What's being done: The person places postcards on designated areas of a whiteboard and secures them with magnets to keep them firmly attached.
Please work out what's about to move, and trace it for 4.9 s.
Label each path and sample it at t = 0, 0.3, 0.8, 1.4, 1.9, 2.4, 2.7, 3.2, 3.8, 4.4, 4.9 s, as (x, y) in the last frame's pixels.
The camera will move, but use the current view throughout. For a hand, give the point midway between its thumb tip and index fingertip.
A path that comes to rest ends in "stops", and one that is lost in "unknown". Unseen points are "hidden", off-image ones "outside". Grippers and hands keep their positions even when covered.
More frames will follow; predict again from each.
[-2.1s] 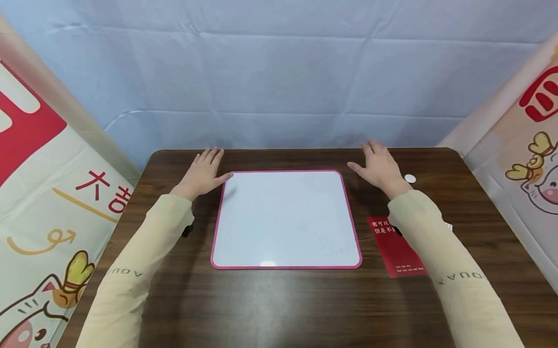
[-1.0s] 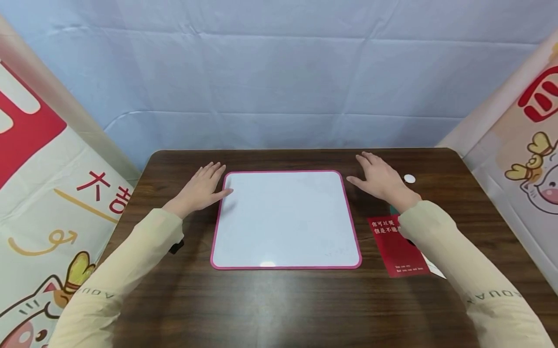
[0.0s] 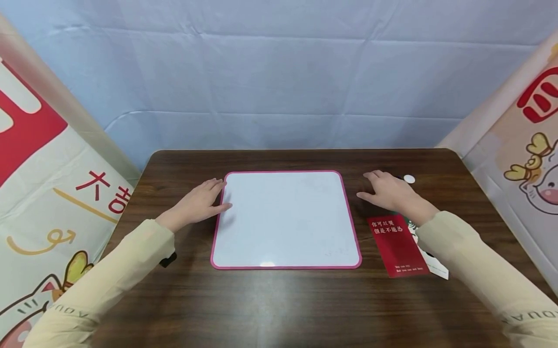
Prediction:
left hand: (234, 194) (235, 200) (237, 211) (236, 220) (234, 226) (236, 231) (236, 235) (235, 240) unknown
right hand: (369, 185) (373, 190) (377, 197) (384, 204) (392, 213) (395, 219) (398, 225) (401, 231) (407, 241) stops

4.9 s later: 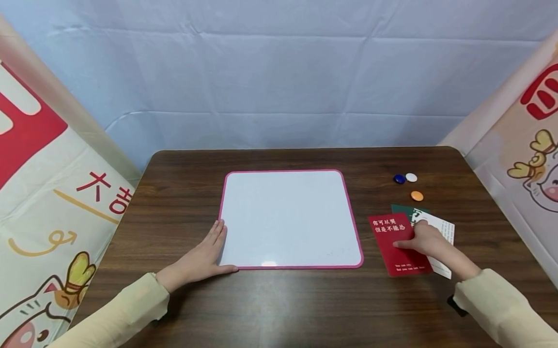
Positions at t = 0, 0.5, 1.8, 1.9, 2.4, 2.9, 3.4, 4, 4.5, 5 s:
red postcard: (400, 245) (399, 242) (394, 223) (391, 221) (380, 216) (366, 212) (354, 208) (338, 206) (323, 205) (309, 205)
right hand: (412, 241) (413, 238) (407, 210) (405, 208) (393, 202) (380, 198) (367, 196) (355, 195) (342, 194) (327, 195)

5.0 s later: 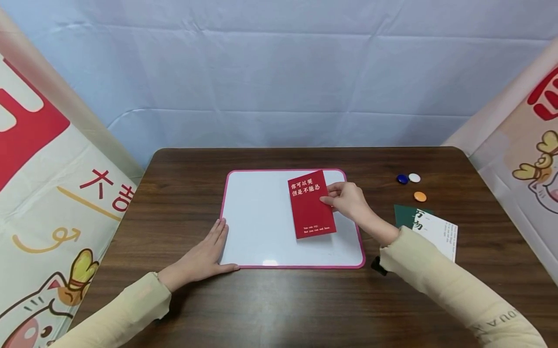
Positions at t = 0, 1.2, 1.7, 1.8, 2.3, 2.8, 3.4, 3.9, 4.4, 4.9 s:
red postcard: (311, 205) (280, 206) (268, 208) (266, 208) (257, 208) (250, 211) stops
right hand: (330, 195) (298, 197) (286, 199) (284, 199) (275, 200) (266, 202) (262, 204) stops

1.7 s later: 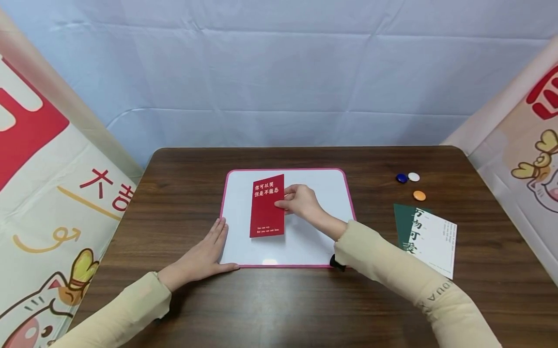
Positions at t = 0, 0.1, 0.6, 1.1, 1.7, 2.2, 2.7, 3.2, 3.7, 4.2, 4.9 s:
red postcard: (268, 207) (266, 207) (257, 207) (249, 210) stops
right hand: (286, 198) (284, 199) (275, 199) (266, 202) (262, 203) (261, 205) (263, 208) (264, 207) (265, 207) (264, 208) (272, 207)

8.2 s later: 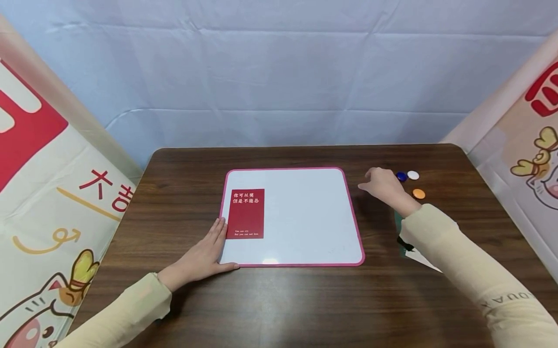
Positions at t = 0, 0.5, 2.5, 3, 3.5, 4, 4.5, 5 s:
orange round magnet: (418, 193) hidden hidden (414, 191) (412, 191) (404, 190) (393, 189) (380, 186)
right hand: (369, 182) (385, 180) (418, 195) (417, 191) (418, 193) (411, 193) (399, 189) (386, 187)

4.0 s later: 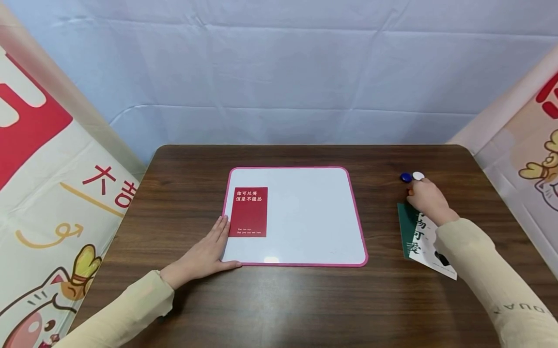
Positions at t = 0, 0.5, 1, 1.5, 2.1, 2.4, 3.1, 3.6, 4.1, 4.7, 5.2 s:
orange round magnet: (409, 191) (398, 190) (385, 187) (374, 183) (360, 181) (355, 180) (342, 177) (329, 175) (317, 174) (302, 175) (291, 176)
right hand: (416, 194) (404, 190) (391, 187) (379, 184) (365, 182) (361, 181) (347, 178) (334, 175) (323, 174) (307, 175) (295, 177)

